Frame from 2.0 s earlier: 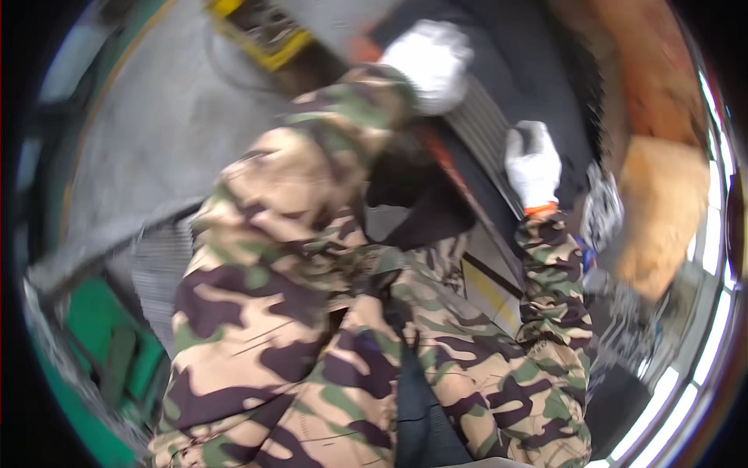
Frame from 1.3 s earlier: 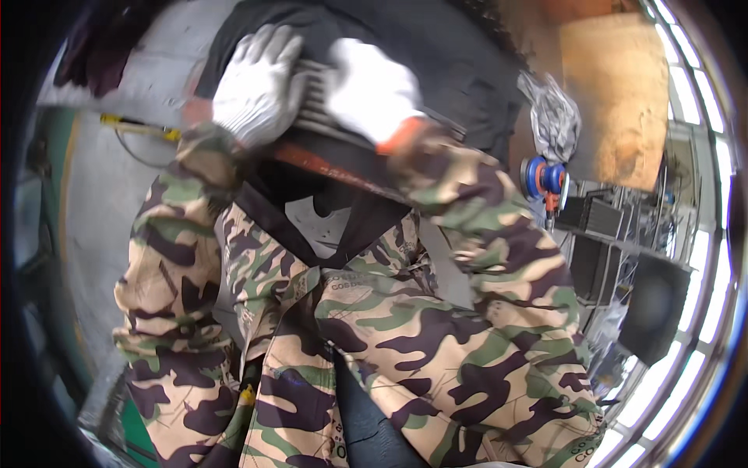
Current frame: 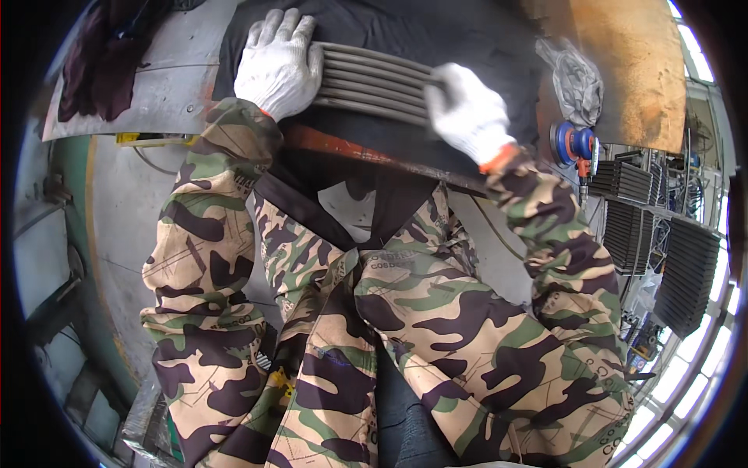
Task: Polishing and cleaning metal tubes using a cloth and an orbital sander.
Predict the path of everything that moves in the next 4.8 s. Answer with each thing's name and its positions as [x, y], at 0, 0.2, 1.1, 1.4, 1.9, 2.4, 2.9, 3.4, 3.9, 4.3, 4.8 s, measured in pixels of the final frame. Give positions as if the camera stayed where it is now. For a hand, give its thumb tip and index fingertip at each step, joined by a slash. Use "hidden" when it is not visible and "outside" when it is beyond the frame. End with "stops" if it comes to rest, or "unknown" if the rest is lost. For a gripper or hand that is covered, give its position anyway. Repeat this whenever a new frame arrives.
bundle of polished metal tubes: [368, 82] [414, 87] [410, 95] [404, 86] [413, 87] [387, 56] [513, 119] [420, 73] [522, 132] [389, 60] [416, 64]
light grey wiping cloth: [575, 82] [575, 82] [618, 98] [604, 70] [614, 80] [523, 70] [506, 56] [549, 104] [506, 66] [524, 83] [528, 74]
left hand: [313, 42]/[310, 15] [350, 44]/[348, 14] [344, 104]/[346, 30] [340, 97]/[336, 23] [350, 97]/[343, 20] [377, 66]/[366, 7] [349, 44]/outside [358, 43]/[351, 4] [368, 16]/outside [342, 32]/outside [354, 32]/outside
right hand: [430, 86]/[438, 78] [507, 99]/[515, 92] [599, 75]/[593, 67] [587, 56]/[591, 49] [626, 65]/[633, 63] [464, 88]/[464, 61] [366, 70]/[370, 33] [538, 148]/[536, 115] [370, 47]/[373, 24] [470, 80]/[466, 49] [483, 78]/[491, 50]

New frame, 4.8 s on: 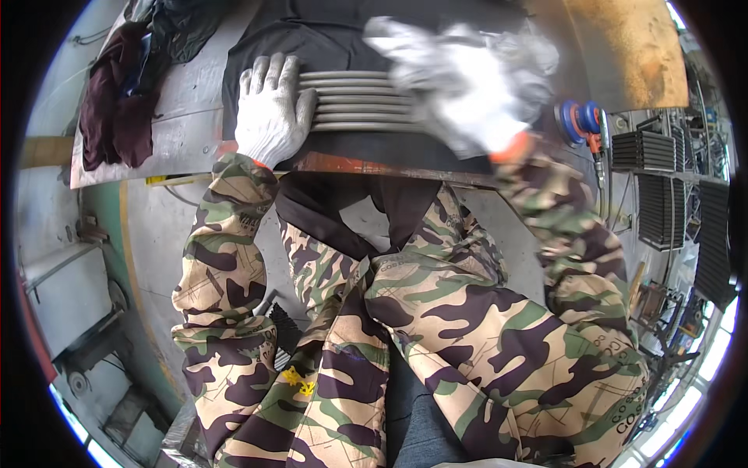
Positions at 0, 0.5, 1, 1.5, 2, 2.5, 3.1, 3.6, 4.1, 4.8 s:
bundle of polished metal tubes: [368, 102] [356, 114] [371, 117] [372, 120] [362, 112] [370, 115] [374, 122] [369, 129] [382, 134] [383, 66]
light grey wiping cloth: [462, 76] [456, 90] [532, 65] [547, 73] stops
left hand: [305, 92]/[292, 59] [298, 113]/[289, 72] [300, 132]/[287, 90] [297, 134]/[288, 93] [307, 124]/[291, 81] [292, 139]/[293, 84] [300, 145]/[292, 97] [307, 155]/[295, 121] [317, 151]/[307, 133] [375, 114]/[364, 106]
right hand: [432, 92]/[430, 63] [419, 119]/[411, 88] [536, 56]/[544, 37] [475, 77]/[483, 28] [420, 135]/[422, 76] [449, 144]/[439, 88] [444, 143]/[441, 100] [438, 148]/[435, 122] [458, 143]/[454, 125] outside

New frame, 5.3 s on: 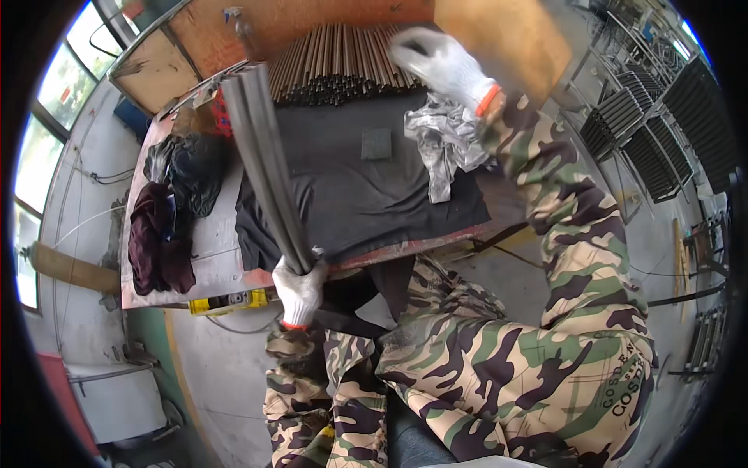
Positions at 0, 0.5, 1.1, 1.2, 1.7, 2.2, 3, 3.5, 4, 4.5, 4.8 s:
bundle of polished metal tubes: [271, 181] [285, 197] [400, 198] [408, 196] [405, 222] [383, 278] [346, 430] [315, 429] [313, 434] [317, 430] hidden
light grey wiping cloth: [446, 138] [454, 98] [413, 152] [414, 133] [395, 165] [439, 109] [365, 118] [401, 99] [411, 95] [413, 89] [404, 90]
left hand: [321, 262]/[316, 254] [342, 277]/[335, 273] [411, 261]/[399, 235] [418, 292]/[412, 269] [417, 290]/[424, 274] [382, 341]/[382, 318] [379, 411]/[388, 410] [345, 410]/[348, 412] [348, 413]/[345, 418] [343, 411]/[349, 422] [345, 416]/[339, 432]
right hand: [390, 58]/[396, 47] [465, 88]/[472, 88] [404, 166]/[406, 131] [416, 140]/[410, 123] [402, 182]/[388, 178] [444, 88]/[438, 87] [357, 106]/[352, 95] [386, 93]/[382, 81] [390, 94]/[386, 83] [390, 92]/[388, 78] [383, 86]/[378, 80]

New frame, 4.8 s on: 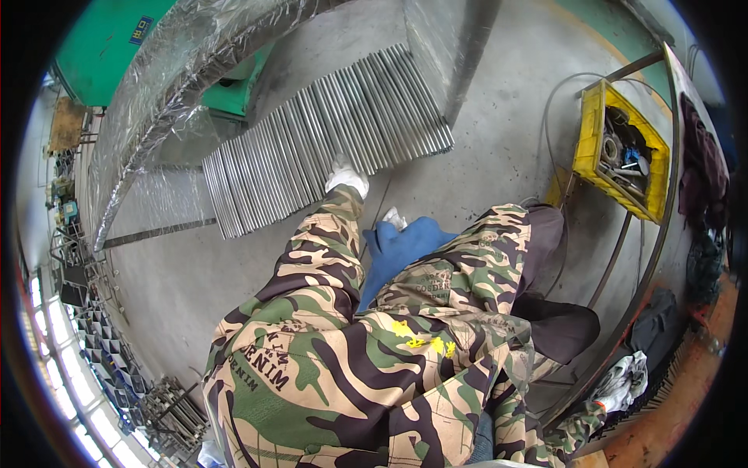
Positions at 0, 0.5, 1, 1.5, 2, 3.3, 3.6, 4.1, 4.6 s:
light grey wiping cloth: [623, 379] [626, 365] [624, 369] [615, 378] [608, 365] [594, 410] stops
left hand: [360, 174]/[337, 155] [372, 210]/[354, 204] [380, 191]/[372, 180] [358, 171]/[354, 161] [373, 174]/[379, 166] [617, 255]/[633, 253] [616, 256]/[633, 254] [621, 259]/[638, 256] [624, 253]/[641, 249]
right hand: [635, 364]/[639, 360] [637, 363]/[638, 355] [628, 376]/[629, 367] [600, 393]/[601, 384] [621, 384]/[624, 381] [606, 387]/[604, 391] [606, 362]/[600, 362] [613, 365]/[610, 365] [610, 365]/[608, 362]

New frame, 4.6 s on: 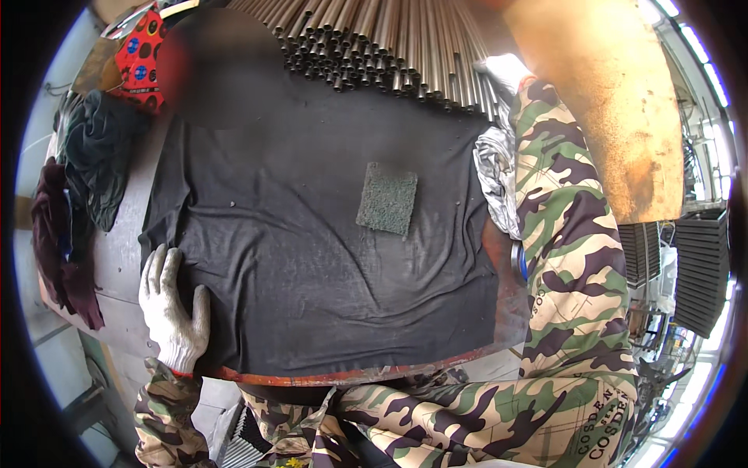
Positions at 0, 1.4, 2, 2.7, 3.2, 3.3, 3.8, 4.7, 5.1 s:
bundle of dull metal tubes: [491, 73] [531, 37] [411, 57] [291, 195] [318, 246] [310, 237] [324, 234] [232, 245] [228, 304]
single dull metal tube: hidden hidden hidden hidden hidden hidden hidden [531, 180] [464, 18]
left hand: [191, 292]/[171, 251] [193, 286]/[168, 247] [295, 186]/[232, 85] [354, 300]/[296, 256] [377, 333]/[377, 305] [372, 331]/[371, 300] [377, 331]/[380, 291] [336, 303]/[320, 265] [345, 334]/[326, 312]
right hand: [479, 68]/[475, 67] [525, 59]/[517, 48] [384, 195]/[388, 138] [284, 313]/[292, 254] [325, 328]/[320, 264] [323, 327]/[316, 262] [327, 321]/[319, 261] [395, 241]/[383, 219] [452, 50]/[444, 60]

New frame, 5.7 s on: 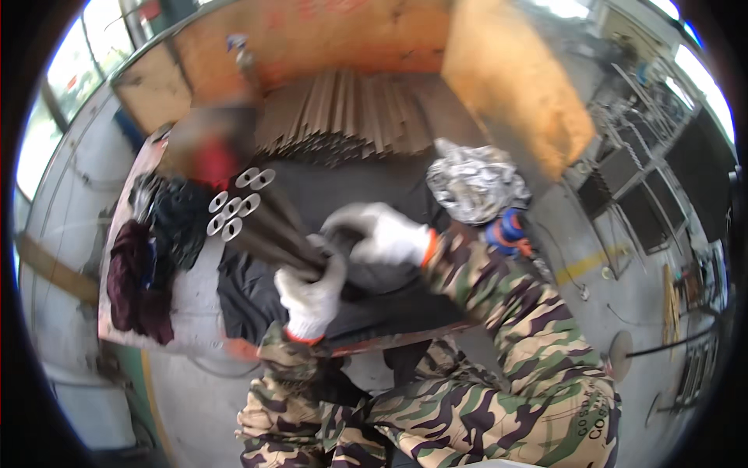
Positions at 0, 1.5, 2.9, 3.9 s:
bundle of dull metal tubes: [284, 243] [282, 298] [251, 342] [256, 266]
green scouring pad: [347, 234] hidden [426, 187] [426, 187]
left hand: [339, 257]/[330, 251] [336, 284]/[325, 284] [236, 355]/[224, 323] [303, 276]/[292, 254]
right hand: [353, 251]/[332, 225] [393, 229]/[394, 192] [457, 304]/[455, 264] [350, 318]/[342, 279]

